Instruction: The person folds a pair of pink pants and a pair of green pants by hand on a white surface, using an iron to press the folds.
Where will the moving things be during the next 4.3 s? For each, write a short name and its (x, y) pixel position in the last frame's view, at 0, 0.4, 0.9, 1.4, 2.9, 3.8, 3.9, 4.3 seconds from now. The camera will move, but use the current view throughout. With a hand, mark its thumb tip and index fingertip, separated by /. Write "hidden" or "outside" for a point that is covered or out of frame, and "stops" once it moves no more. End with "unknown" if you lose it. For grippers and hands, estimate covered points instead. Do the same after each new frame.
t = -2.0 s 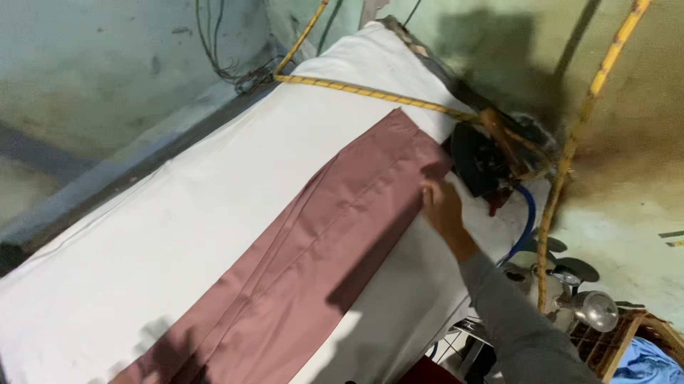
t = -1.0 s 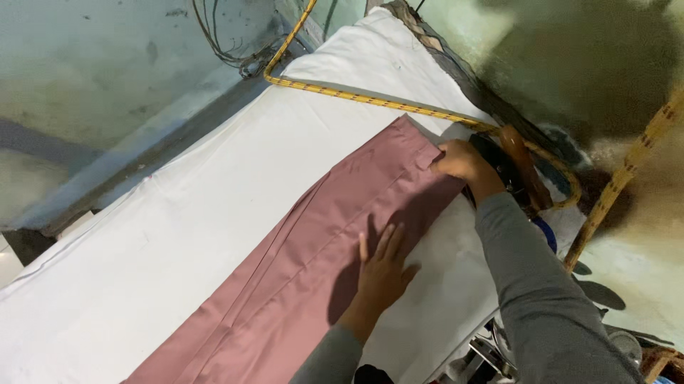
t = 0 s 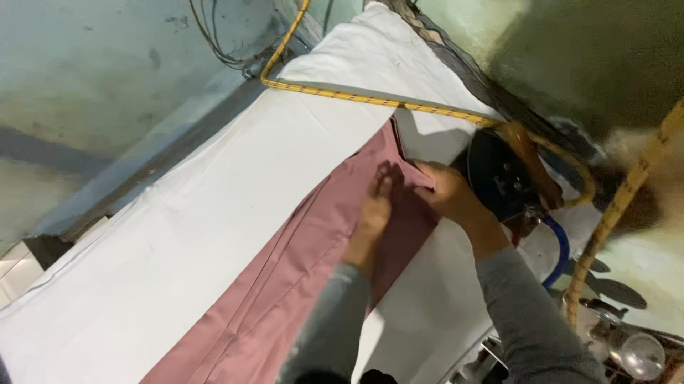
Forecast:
pink pants: (305, 272) (273, 270) (326, 285) (323, 296) (257, 343) (248, 354) (250, 343) (332, 279)
left hand: (388, 183)/(383, 170) (351, 128)/(358, 137) (351, 185)/(340, 148) (334, 185)/(327, 155) outside outside (157, 346)/(145, 334) (352, 166)/(378, 130)
right hand: (409, 193)/(406, 163) (390, 229)/(381, 199) (375, 223)/(383, 192) (365, 206)/(366, 178) (266, 292)/(248, 260) (358, 248)/(358, 230) (410, 235)/(412, 221) (422, 226)/(433, 213)

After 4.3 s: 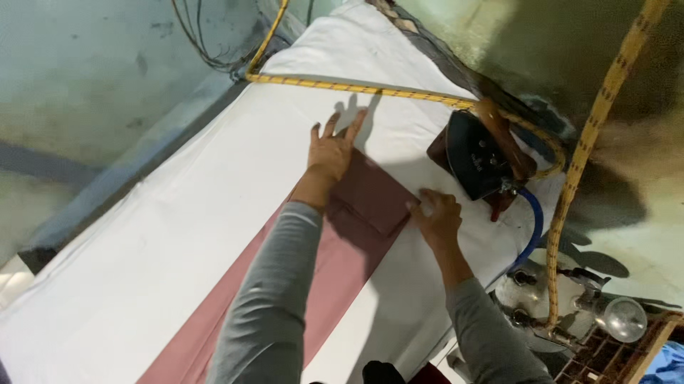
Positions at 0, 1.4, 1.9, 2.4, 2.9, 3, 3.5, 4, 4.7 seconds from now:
pink pants: (326, 267) outside outside outside outside outside outside outside outside
left hand: (338, 156)/(361, 118) outside outside outside outside outside outside (216, 345)/(212, 315) (222, 316)/(207, 292)
right hand: (410, 209)/(420, 197) outside outside (185, 332)/(182, 319) (193, 315)/(200, 306) (194, 310)/(194, 300) (192, 354)/(180, 327) outside/(289, 358) outside/(302, 366)

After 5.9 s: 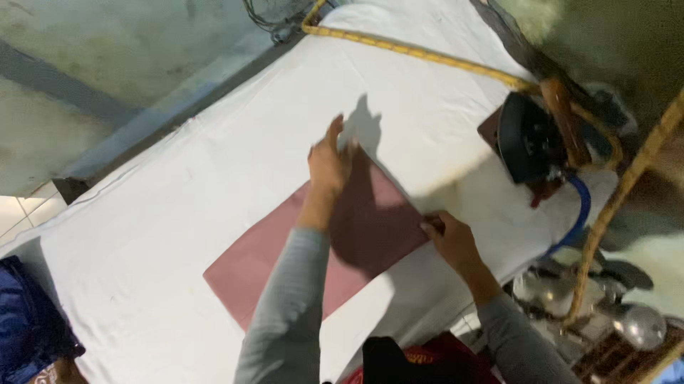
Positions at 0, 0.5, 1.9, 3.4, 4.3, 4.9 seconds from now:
pink pants: (329, 237) (313, 251) (313, 251) (313, 251) (313, 251) (319, 255)
black steam iron with wooden handle: (537, 137) (537, 137) (494, 149) (501, 149) (529, 139) (529, 139)
left hand: (350, 150)/(341, 125) (262, 290)/(227, 283) outside (262, 334)/(237, 318) (326, 225)/(285, 211) (307, 222)/(281, 210)
right hand: (420, 226)/(428, 221) (347, 200)/(345, 168) (482, 172)/(486, 128) (508, 160)/(530, 124) (443, 187)/(445, 175) (389, 209)/(378, 177)

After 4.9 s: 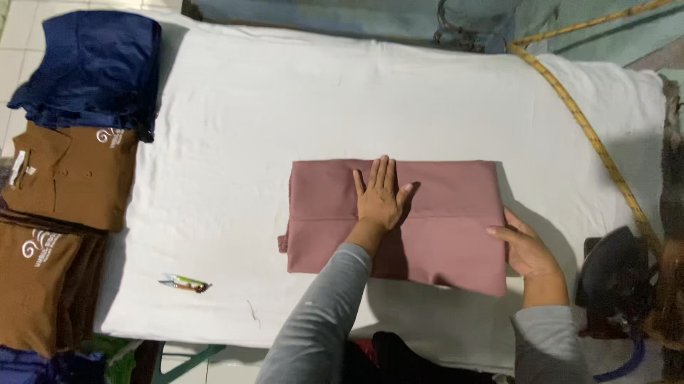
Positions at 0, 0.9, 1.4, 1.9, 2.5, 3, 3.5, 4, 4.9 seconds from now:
pink pants: (398, 224) (331, 216) (336, 215) (336, 216) (337, 213) (337, 213) (337, 208) (344, 217) (331, 215)
left hand: (410, 192)/(393, 166) (379, 301)/(378, 283) (313, 260)/(300, 230) (383, 275)/(382, 241) (383, 273)/(385, 241) (382, 274)/(384, 242) (350, 235)/(355, 218) (333, 192)/(320, 163) (366, 152)/(359, 145)
right hand: (489, 236)/(493, 206) (277, 240)/(300, 195) (328, 265)/(327, 235) (392, 177)/(392, 172) (383, 150)/(383, 155) (383, 157)/(389, 164) (385, 154)/(385, 151) (402, 213)/(399, 216) (338, 250)/(348, 220)

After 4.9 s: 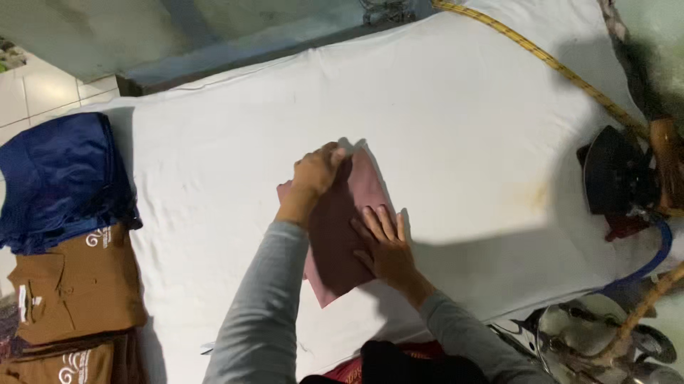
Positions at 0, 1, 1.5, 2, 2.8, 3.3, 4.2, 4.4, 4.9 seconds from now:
green and orange thread snips: (207, 350) (207, 350) (207, 350) (207, 350) (234, 337) (365, 282) (382, 230) (375, 227) (391, 226)
left hand: (345, 153)/(336, 148) (306, 184)/(301, 181) (298, 210)/(289, 191) (304, 220)/(292, 197) (223, 359)/(220, 350) (347, 267)/(349, 259) (347, 224)/(345, 217) (353, 221)/(351, 215) (301, 308)/(306, 307)
right hand: (357, 254)/(355, 223) (359, 254)/(356, 222) (353, 227)/(351, 195) (364, 211)/(369, 181) (356, 297)/(343, 291) (367, 286)/(354, 279) (385, 234)/(384, 228) (378, 237)/(379, 228) (381, 234)/(386, 224)

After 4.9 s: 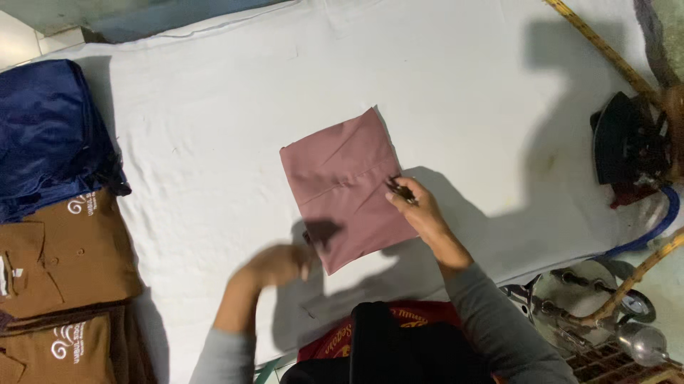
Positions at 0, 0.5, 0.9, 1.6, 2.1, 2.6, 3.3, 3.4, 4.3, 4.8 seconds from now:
black steam iron with wooden handle: (635, 141) (635, 141) (635, 141) (638, 140) (628, 146) (469, 171) (359, 125) (357, 126) (438, 222) (490, 191)
green and orange thread snips: (400, 191) (297, 270) (213, 261) hidden hidden (221, 272) stops
left hand: (304, 276)/(308, 275) (285, 285)/(283, 275) (231, 249)/(187, 263) (369, 182)/(345, 152) (354, 190)/(331, 154) (335, 271)/(303, 260) (326, 271)/(311, 261) (326, 272)/(311, 260) (325, 268)/(309, 259) (323, 241)/(310, 241)
right hand: (388, 200)/(392, 190) (321, 270)/(305, 253) (383, 231)/(398, 200) (652, 142)/outside (650, 144)/(671, 126) (483, 187)/(486, 167) (371, 126)/(359, 113) (371, 125)/(359, 113) (464, 243)/(439, 212) (516, 172)/(521, 166)

